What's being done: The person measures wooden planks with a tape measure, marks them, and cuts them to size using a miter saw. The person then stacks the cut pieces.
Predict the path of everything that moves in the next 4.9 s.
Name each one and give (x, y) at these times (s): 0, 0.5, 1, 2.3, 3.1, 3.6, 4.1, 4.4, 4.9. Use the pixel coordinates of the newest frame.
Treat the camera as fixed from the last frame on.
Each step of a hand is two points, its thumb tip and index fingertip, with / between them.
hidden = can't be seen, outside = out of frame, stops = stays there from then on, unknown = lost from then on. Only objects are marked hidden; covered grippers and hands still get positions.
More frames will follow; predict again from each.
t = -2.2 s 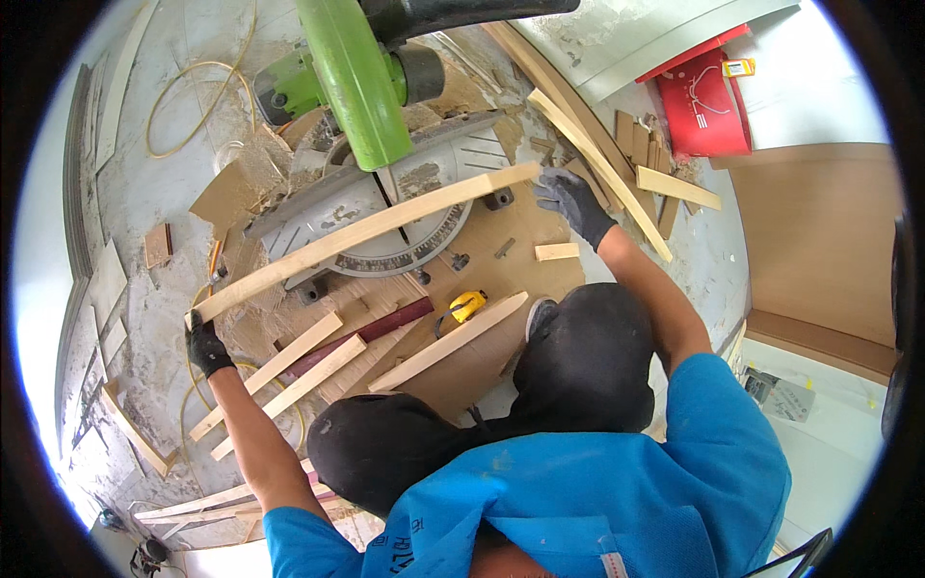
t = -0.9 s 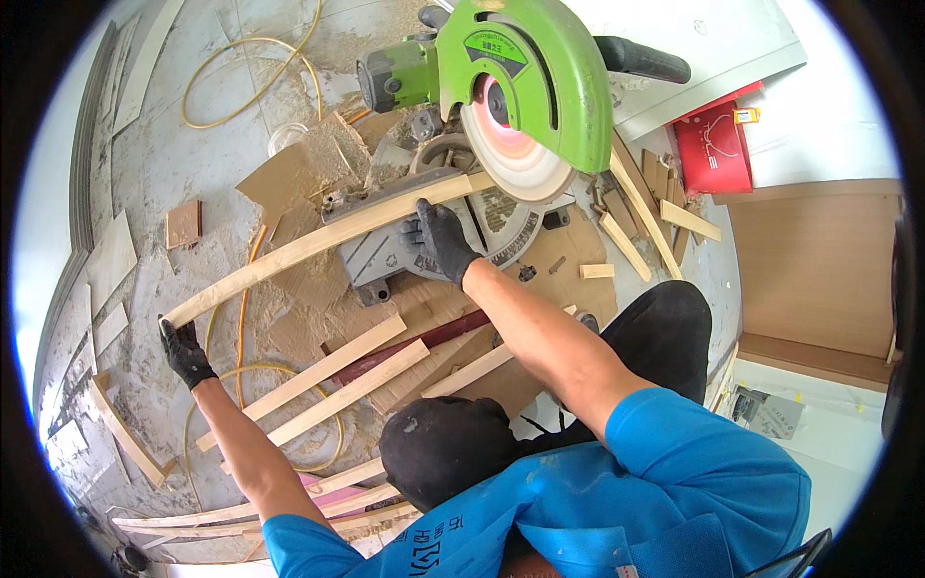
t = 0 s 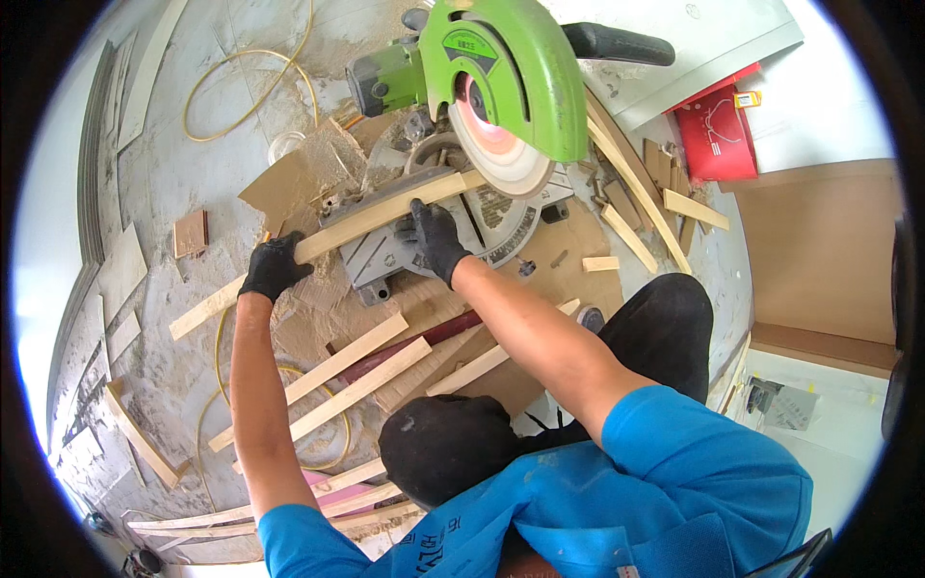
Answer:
light wooden plank: (321, 241) (315, 241) (315, 244) (314, 245) (275, 349) (330, 417) (307, 421) stops
light wooden plank: (335, 405) (335, 405) (335, 405) (335, 405) (335, 405) (335, 405) (335, 405) (300, 413) (300, 410)
light wooden plank: hidden hidden hidden hidden (356, 514) (356, 514) (356, 514) (356, 514) (340, 533)
green miter saw: (499, 84) (499, 84) (506, 143) (494, 165) (504, 82) (491, 86) stops
left hand: (310, 273)/(302, 237) (305, 269)/(298, 240) (305, 268)/(300, 239) (305, 269)/(299, 240) (271, 376)/(261, 350) (330, 428)/(321, 412) (324, 419)/(302, 404) (354, 496)/(353, 512) (330, 531)/(328, 528)
right hand: (415, 198)/(407, 212) (635, 155)/(683, 42) (596, 172)/(586, 138) (580, 221)/(584, 193) (600, 58)/(585, 23) (455, 369)/(418, 348) (411, 346)/(385, 337) (400, 341)/(378, 335) (407, 349)/(383, 338)

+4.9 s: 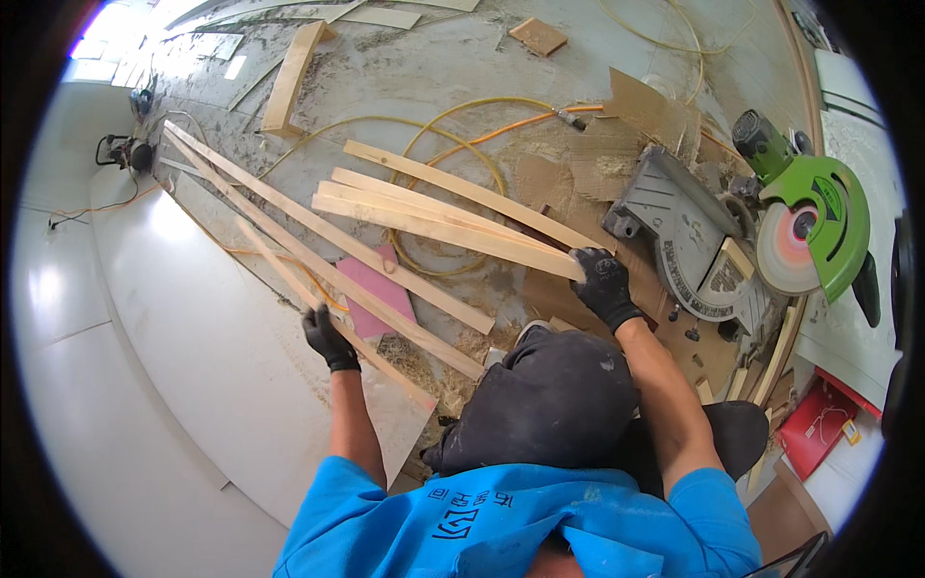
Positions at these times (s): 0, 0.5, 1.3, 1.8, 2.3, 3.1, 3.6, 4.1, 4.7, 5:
light wooden plank: (448, 231) (456, 184) (451, 204) (464, 212) (474, 183) (486, 188) (342, 208) hidden hidden hidden
light wooden plank: (474, 191) (470, 178) (465, 185) (457, 189) (463, 155) (451, 164) (317, 218) (104, 319) (37, 278) hidden
light wooden plank: (455, 212) (462, 179) (454, 194) (445, 196) (449, 164) (434, 178) (297, 232) (118, 333) (53, 291) (41, 314)
light wooden plank: (330, 318) (450, 230) (446, 222) (459, 225) (469, 199) (489, 207) (310, 221) hidden hidden hidden
yellow tape measure: (661, 358) (661, 358) (661, 358) hidden hidden hidden (651, 546) hidden hidden hidden
left hand: (322, 306)/(320, 304) (449, 223)/(451, 221) (453, 226)/(468, 215) (439, 186)/(456, 178) (439, 158)/(455, 140) (445, 132)/(445, 122) (210, 60)/(322, 49) unknown
right hand: (575, 279)/(575, 253) (573, 270)/(577, 231) (543, 304)/(552, 273) (624, 323)/(634, 313) (629, 382)/(625, 377) (655, 475)/(655, 465) (621, 544)/(618, 533) (773, 576)/outside (817, 498)/(802, 467) (807, 44)/(737, 61)

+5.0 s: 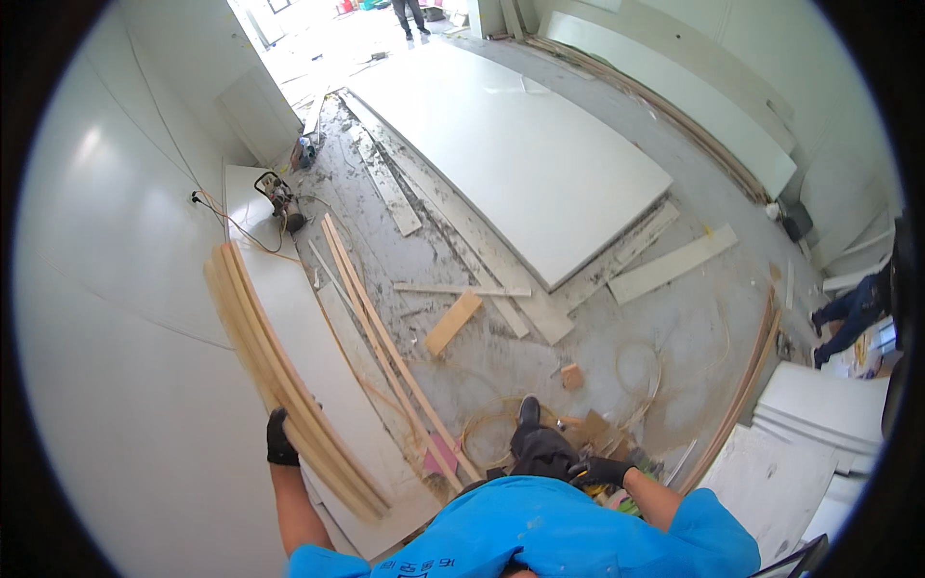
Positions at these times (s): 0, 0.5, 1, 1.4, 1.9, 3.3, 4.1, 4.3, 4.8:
light wooden plank: (286, 393) (283, 380) (283, 368) (304, 399) (327, 356) (407, 315) (449, 309) (444, 310) (433, 276)
light wooden plank: (301, 384) (295, 372) (294, 361) (315, 390) (334, 349) (404, 319) (447, 314) (442, 313) (428, 278)
light wooden plank: (293, 389) (289, 376) (288, 364) (310, 394) (331, 352) (406, 317) (448, 312) (443, 312) (430, 277)
light wooden plank: (276, 399) (275, 387) (275, 374) (296, 408) (322, 362) (410, 311) (451, 306) (447, 305) (438, 273)
pair of long wooden strips: (383, 351) (383, 351) (383, 351) (383, 351) (383, 351) (383, 351) (401, 363) (401, 372) (365, 328)
left hand: (283, 408)/(299, 389) (287, 400)/(305, 388) (285, 386)/(300, 381) (309, 418)/(320, 415) (336, 368)/(344, 372) (424, 332)/(402, 325) (428, 383)/(398, 388) (420, 389)/(398, 393) (388, 383)/(382, 385)
right hand: (572, 487)/(567, 480) (554, 418)/(559, 419) (518, 378)/(523, 370) (489, 315)/(489, 323) (411, 308)/(412, 306) (401, 308)/(408, 315) (444, 307)/(453, 321) (439, 308)/(447, 323) (430, 277)/(433, 281)

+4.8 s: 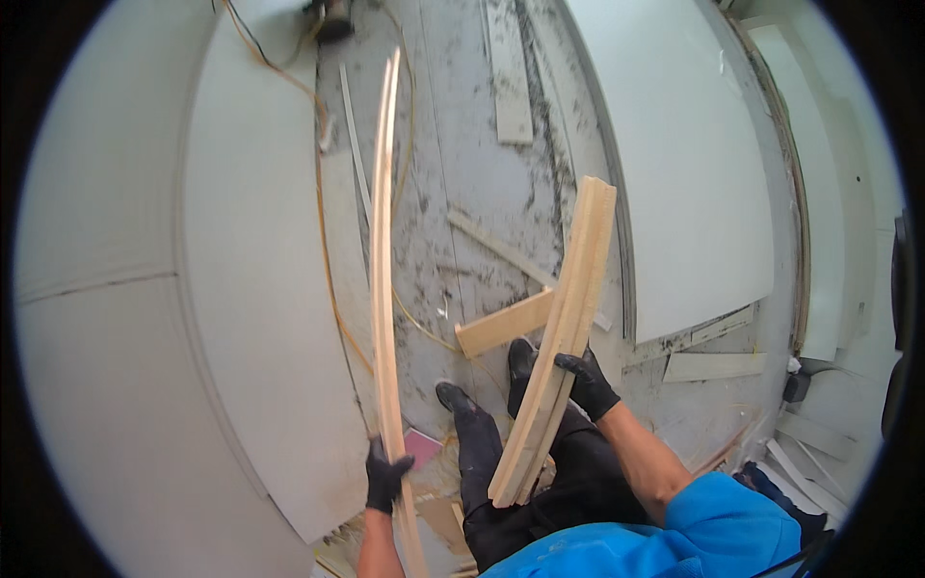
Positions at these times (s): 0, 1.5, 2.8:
light wooden plank: (559, 344) outside hidden
light wooden plank: (554, 342) outside hidden
light wooden plank: (571, 348) outside hidden
pair of long wooden strips: (383, 311) outside hidden
left hand: (410, 458)/(392, 439) outside unknown

